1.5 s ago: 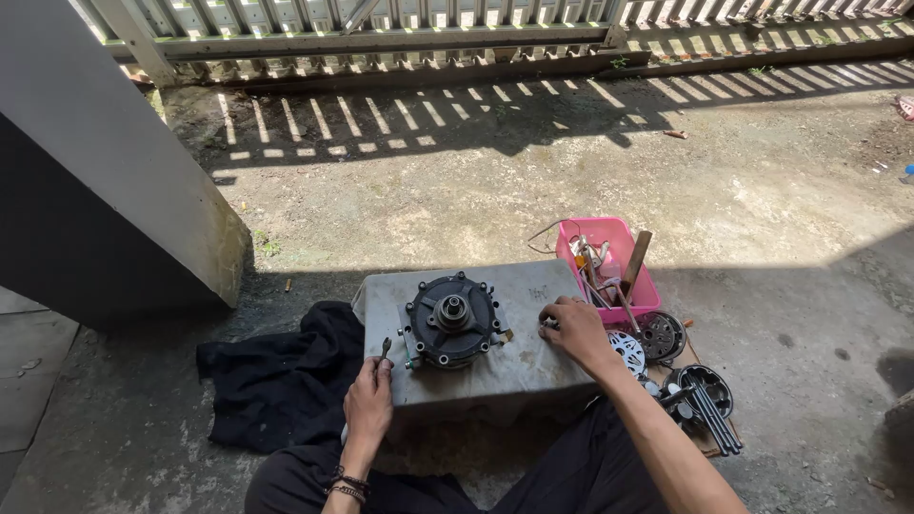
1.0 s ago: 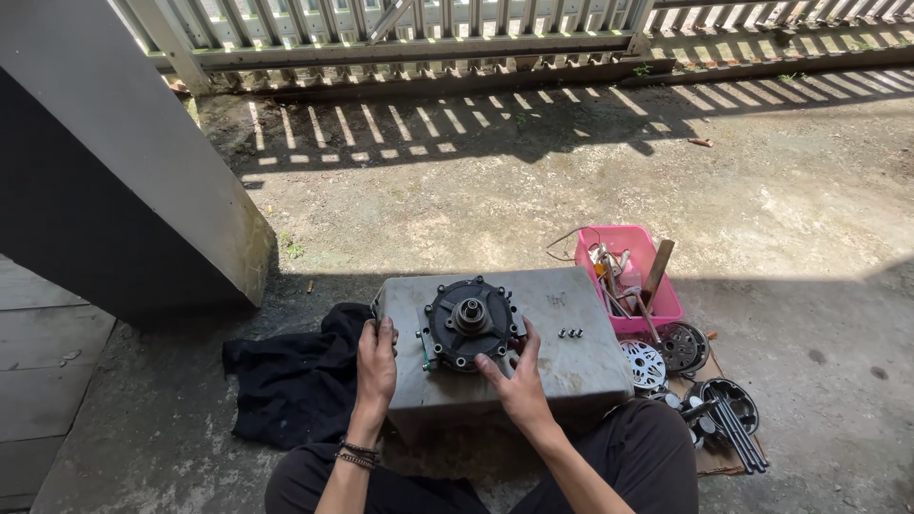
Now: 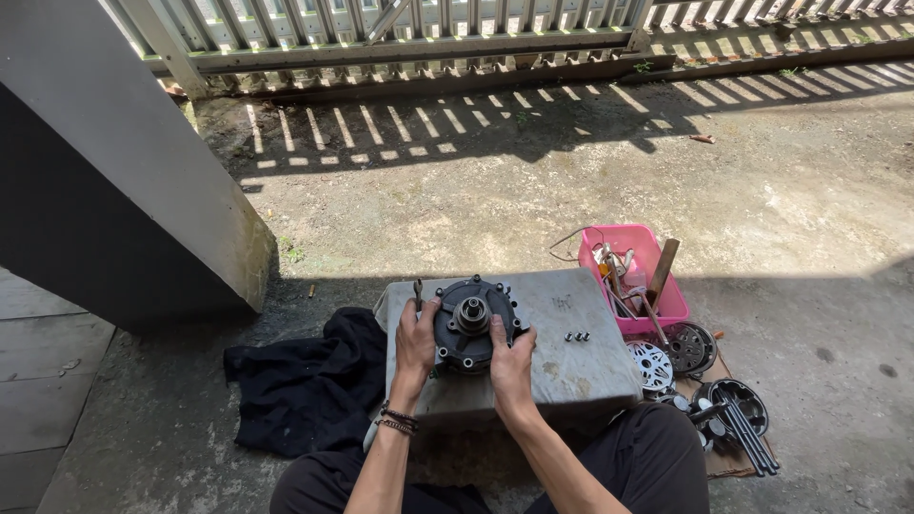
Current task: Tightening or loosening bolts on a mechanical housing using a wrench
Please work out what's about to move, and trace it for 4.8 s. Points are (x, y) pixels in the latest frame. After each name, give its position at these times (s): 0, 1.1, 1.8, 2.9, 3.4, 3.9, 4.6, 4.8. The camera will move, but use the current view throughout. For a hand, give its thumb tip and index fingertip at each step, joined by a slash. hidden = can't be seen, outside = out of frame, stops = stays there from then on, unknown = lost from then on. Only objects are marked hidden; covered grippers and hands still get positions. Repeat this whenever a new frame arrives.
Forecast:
open-end steel wrench: (418, 298) (415, 364) (438, 367) (457, 358) (469, 374) (474, 379) stops
left hand: (437, 298)/(436, 315) (429, 352)/(437, 346) (445, 375)/(445, 367) (466, 373)/(458, 364) (471, 386)/(465, 377) (474, 387)/(477, 377) (461, 376)/(460, 405) (461, 377)/(462, 405)
right hand: (490, 315)/(526, 318) (466, 287)/(464, 297) (495, 285)/(491, 296) (505, 288)/(497, 298) (504, 289)/(497, 297) (505, 289)/(497, 297) (498, 289)/(486, 294) (498, 289)/(489, 292)

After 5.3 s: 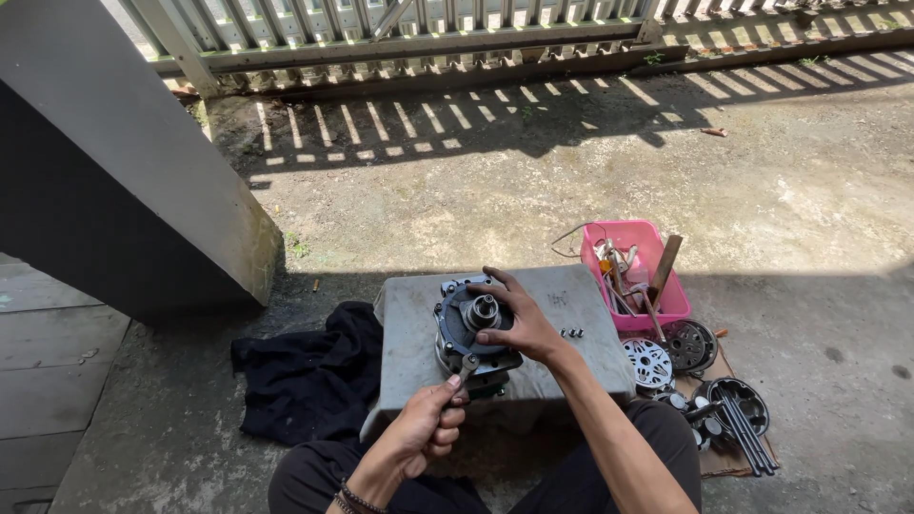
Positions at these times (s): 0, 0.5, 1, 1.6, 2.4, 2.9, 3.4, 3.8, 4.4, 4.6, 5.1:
open-end steel wrench: (463, 377) (464, 376) (467, 375) (459, 371) (463, 395) (431, 361) (434, 349) (440, 345) (438, 365) (457, 376) (425, 371)
left hand: (453, 375)/(451, 403) (457, 376)/(458, 408) (461, 373)/(461, 405) (454, 374)/(473, 399) (464, 412)/(483, 405) (417, 357)/(414, 371) (424, 343)/(413, 358) (435, 344)/(415, 350) (437, 368)/(418, 403) (466, 391)/(474, 405) (412, 378)/(413, 388)
right hand: (474, 343)/(468, 290) (486, 385)/(474, 289) (482, 382)/(473, 291) (464, 371)/(478, 291) (458, 374)/(476, 292) (457, 377)/(476, 293) (455, 380)/(475, 293) (456, 380)/(475, 293) (464, 374)/(477, 287) stops

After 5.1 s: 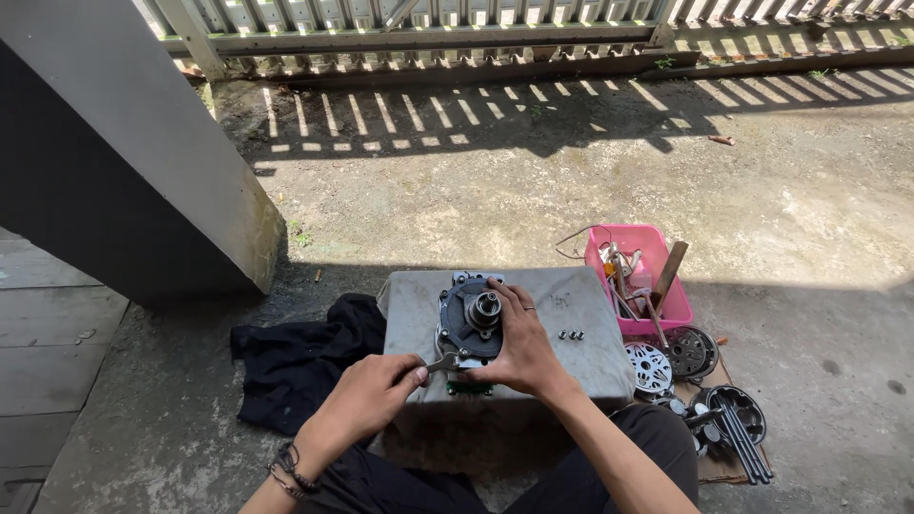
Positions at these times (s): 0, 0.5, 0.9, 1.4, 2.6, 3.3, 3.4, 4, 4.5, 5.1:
open-end steel wrench: (431, 367) (441, 346) (442, 354) (455, 381) (438, 343) (448, 376) (439, 373) (433, 340) (441, 344) (441, 347)
left hand: (419, 373)/(418, 383) (427, 336)/(418, 354) (433, 348)/(429, 371) (454, 399)/(469, 392) (428, 332)/(412, 347) (443, 387)/(444, 397) (436, 383)/(432, 393) (422, 330)/(421, 327) (436, 339)/(428, 332) (427, 329)/(430, 338)

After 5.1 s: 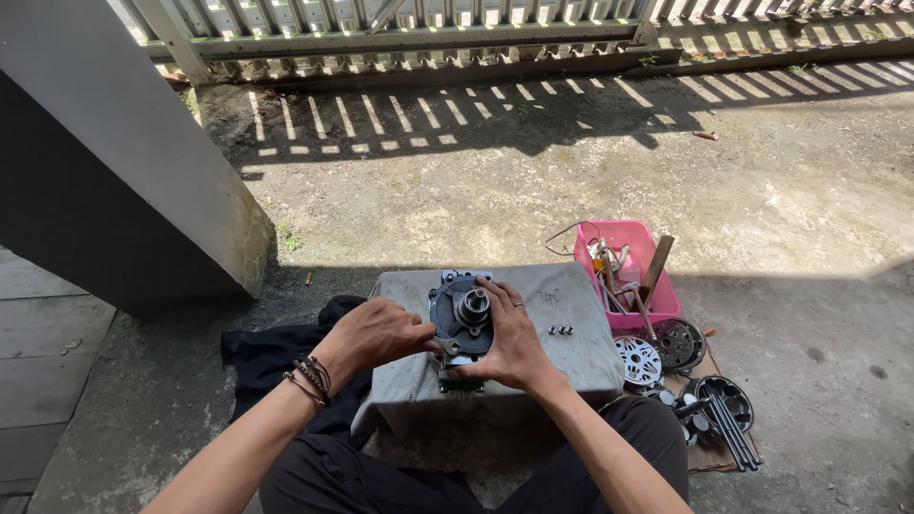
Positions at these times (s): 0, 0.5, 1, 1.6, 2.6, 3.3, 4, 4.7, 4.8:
open-end steel wrench: (430, 343) (440, 371) (425, 350) (433, 346) (441, 373) (431, 343) (446, 373) (429, 353) (429, 351)
left hand: (416, 326)/(419, 334) (440, 391)/(433, 374) (421, 358)/(408, 349) (426, 345)/(412, 345) (431, 396)/(431, 366) (404, 338)/(411, 341) (448, 392)/(457, 373) (423, 365)/(413, 353) (421, 354)/(407, 356)

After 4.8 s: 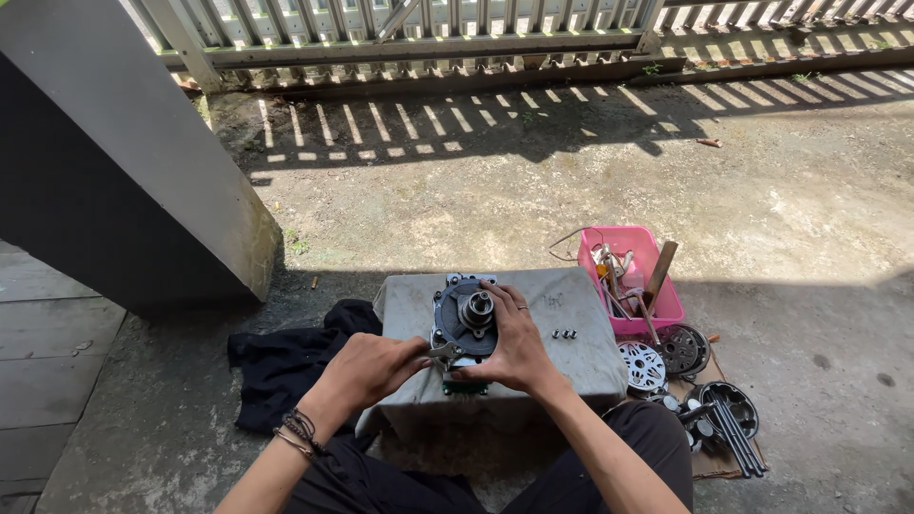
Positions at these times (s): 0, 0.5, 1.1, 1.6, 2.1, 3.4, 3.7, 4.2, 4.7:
open-end steel wrench: (431, 353) (435, 354) (447, 385) (426, 356) (433, 356) (430, 346) (431, 341) (431, 355) (444, 376)
left hand: (424, 355)/(410, 357) (430, 360)/(417, 360) (444, 404)/(461, 401) (424, 363)/(403, 370) (427, 362)/(406, 368) (418, 343)/(402, 341) (420, 339)/(404, 335) (404, 364)/(416, 340) (437, 411)/(427, 375)

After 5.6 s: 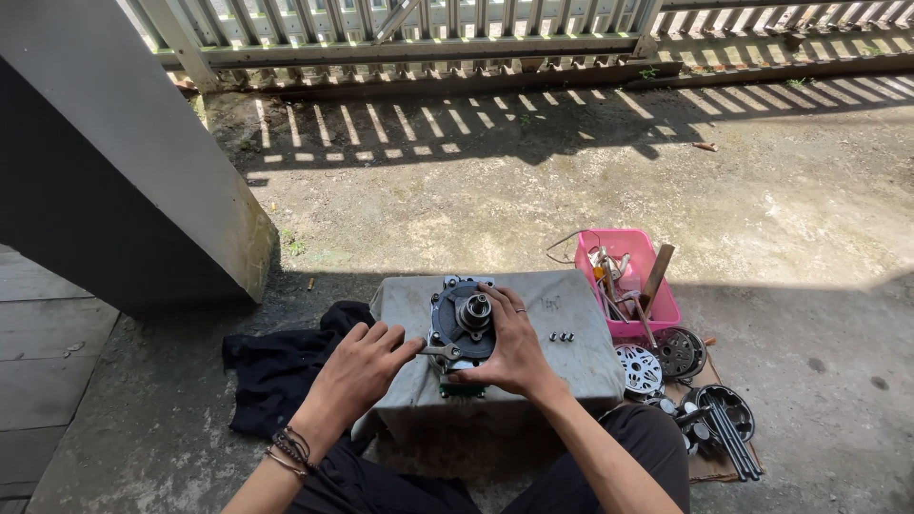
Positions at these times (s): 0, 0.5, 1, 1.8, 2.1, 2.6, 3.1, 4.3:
open-end steel wrench: (430, 350) (439, 391) (423, 356) (441, 381) (428, 368) (426, 350) (441, 392) (431, 342)
left hand: (396, 355)/(416, 334) (438, 414)/(444, 408) (404, 365)/(407, 351) (438, 408)/(436, 393) (417, 388)/(414, 376) (417, 353)/(402, 349) (436, 412)/(435, 405) (417, 334)/(409, 335)

